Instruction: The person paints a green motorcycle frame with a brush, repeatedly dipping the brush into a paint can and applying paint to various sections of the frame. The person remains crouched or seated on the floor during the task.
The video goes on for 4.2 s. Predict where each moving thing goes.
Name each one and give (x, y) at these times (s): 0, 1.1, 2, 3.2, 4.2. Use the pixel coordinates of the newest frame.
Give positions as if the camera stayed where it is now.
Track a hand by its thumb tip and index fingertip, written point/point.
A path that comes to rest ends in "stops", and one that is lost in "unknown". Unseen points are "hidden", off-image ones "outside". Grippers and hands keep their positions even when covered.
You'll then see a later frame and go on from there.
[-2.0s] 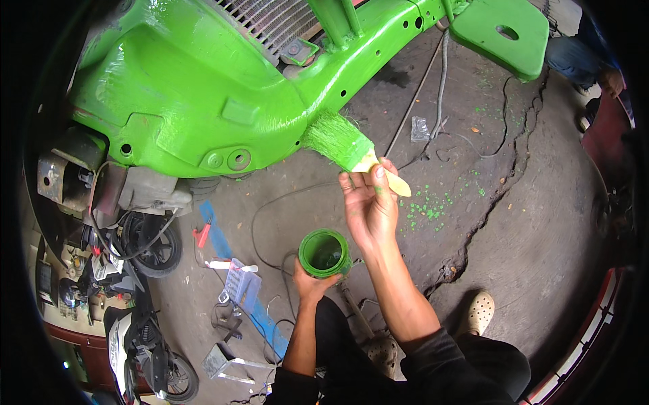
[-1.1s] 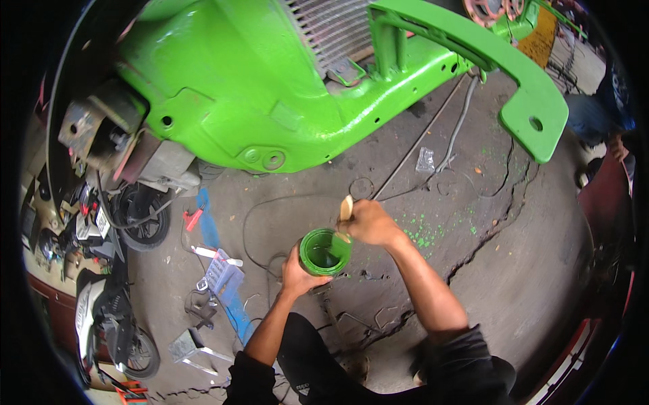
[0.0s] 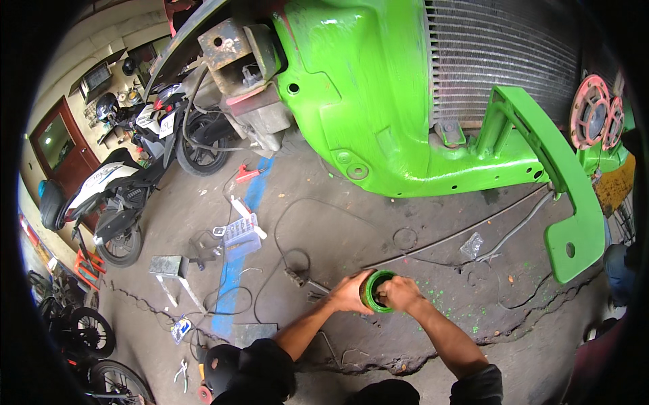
wooden-handled paintbrush: (382, 294) (398, 274) (364, 262) (423, 286) (345, 125)
open can of green paint: (378, 292) (395, 275) (355, 247) (352, 251) (330, 252)
left hand: (372, 312)/(374, 270) (387, 297)/(390, 249) (337, 274)/(359, 220) (338, 274)/(349, 220) (324, 275)/(325, 227)
right hand: (382, 296)/(380, 294) (406, 273)/(405, 271) (377, 278)/(370, 269) (444, 284)/(446, 282) (332, 154)/(347, 159)

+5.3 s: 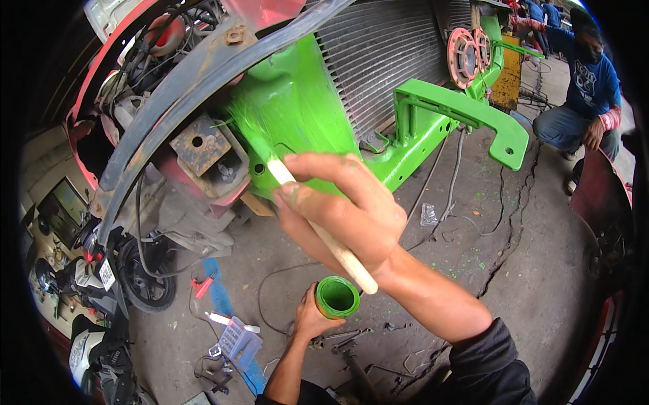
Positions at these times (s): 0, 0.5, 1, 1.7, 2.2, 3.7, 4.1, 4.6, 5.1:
wooden-handled paintbrush: (283, 177) (287, 164) (313, 202) (307, 211) (318, 201) (376, 205) (361, 143) (389, 108) (405, 189)
right hand: (281, 198)/(289, 188) (282, 187)/(299, 187) (308, 220)/(314, 222) (306, 227)/(312, 234) (314, 221)/(328, 225) (370, 227)/(400, 201) (374, 137)/(381, 105) (397, 109)/(410, 89) (415, 198)/(439, 172)

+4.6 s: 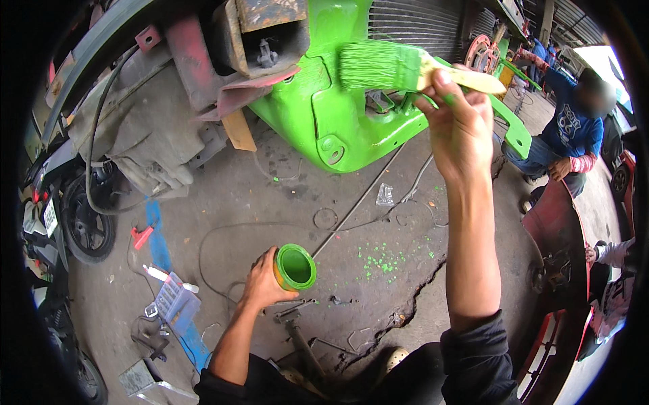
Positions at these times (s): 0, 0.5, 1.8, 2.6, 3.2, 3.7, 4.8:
wooden-handled paintbrush: (422, 71) (423, 147) (348, 236) (396, 237) (434, 114) (421, 90) (377, 152)
open can of green paint: (293, 268) (290, 267) (286, 252) (299, 259) (303, 264) stops
left hand: (294, 293)/(273, 245) (292, 290)/(270, 242) (294, 275)/(261, 231) (304, 284)/(273, 238) (307, 287)/(282, 242) stops
right hand: (435, 73)/(443, 63) (436, 157)/(458, 140) (356, 231)/(355, 230) (410, 228)/(408, 224) (464, 113)/(457, 101) (452, 92)/(451, 82) (361, 177)/(381, 171)

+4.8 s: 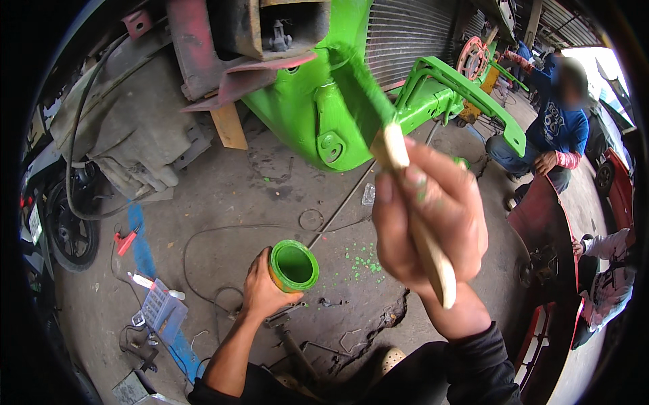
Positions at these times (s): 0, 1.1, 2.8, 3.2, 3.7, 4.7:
wooden-handled paintbrush: (389, 148) (352, 187) (347, 232) (349, 197) (362, 228) (295, 185)
open can of green paint: (292, 267) (289, 266) (295, 267) (304, 261) (299, 260) (306, 253)
left hand: (300, 293)/(269, 247) (297, 291)/(267, 246) (304, 294)/(276, 248) (312, 288)/(281, 239) (306, 286)/(274, 238) (315, 278)/(283, 230)
right hand: (369, 175)/(398, 167) (341, 220)/(343, 221) (343, 244)/(351, 253) (336, 221)/(340, 229) (344, 245)/(333, 258) (295, 195)/(291, 184)

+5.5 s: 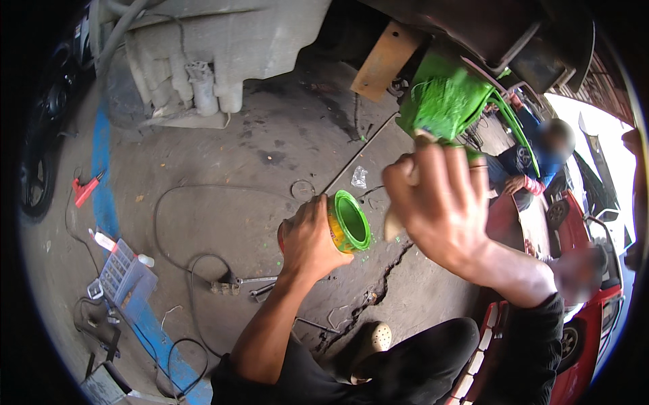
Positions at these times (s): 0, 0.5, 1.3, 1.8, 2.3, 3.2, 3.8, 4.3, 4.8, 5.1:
wooden-handled paintbrush: (422, 142) (384, 184) (415, 130) (378, 170) (419, 105) (436, 90) (402, 164) (459, 121) (399, 178) (455, 141)
open can of green paint: (337, 225) (324, 228) stops
left hand: (346, 251)/(321, 192) (334, 258)/(308, 199) (340, 257)/(313, 195) (333, 256)/(303, 196) stops
right hand: (403, 185)/(415, 176) (371, 214)/(378, 198) (399, 179)/(406, 167) (369, 200)/(376, 183) (400, 149)/(404, 134) (423, 117)/(430, 104) (400, 171)/(402, 168) (442, 155)/(445, 138) (396, 203)/(398, 190) (454, 160)/(455, 152)

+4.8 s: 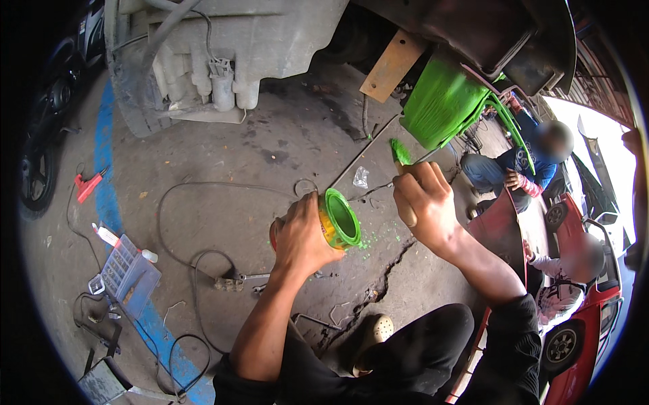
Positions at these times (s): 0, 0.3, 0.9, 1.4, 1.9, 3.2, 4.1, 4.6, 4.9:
wooden-handled paintbrush: (404, 174) (456, 139) (418, 179) (440, 157) (405, 163) (410, 182) (428, 182) (469, 164) (433, 163)
right hand: (400, 199)/(403, 186) (455, 157)/(456, 149) (412, 203)/(409, 198) (439, 179)/(439, 168) (395, 191)/(395, 187) (409, 202)/(406, 192) (426, 204)/(422, 194) (457, 201)/(455, 182) (422, 188)/(423, 181)

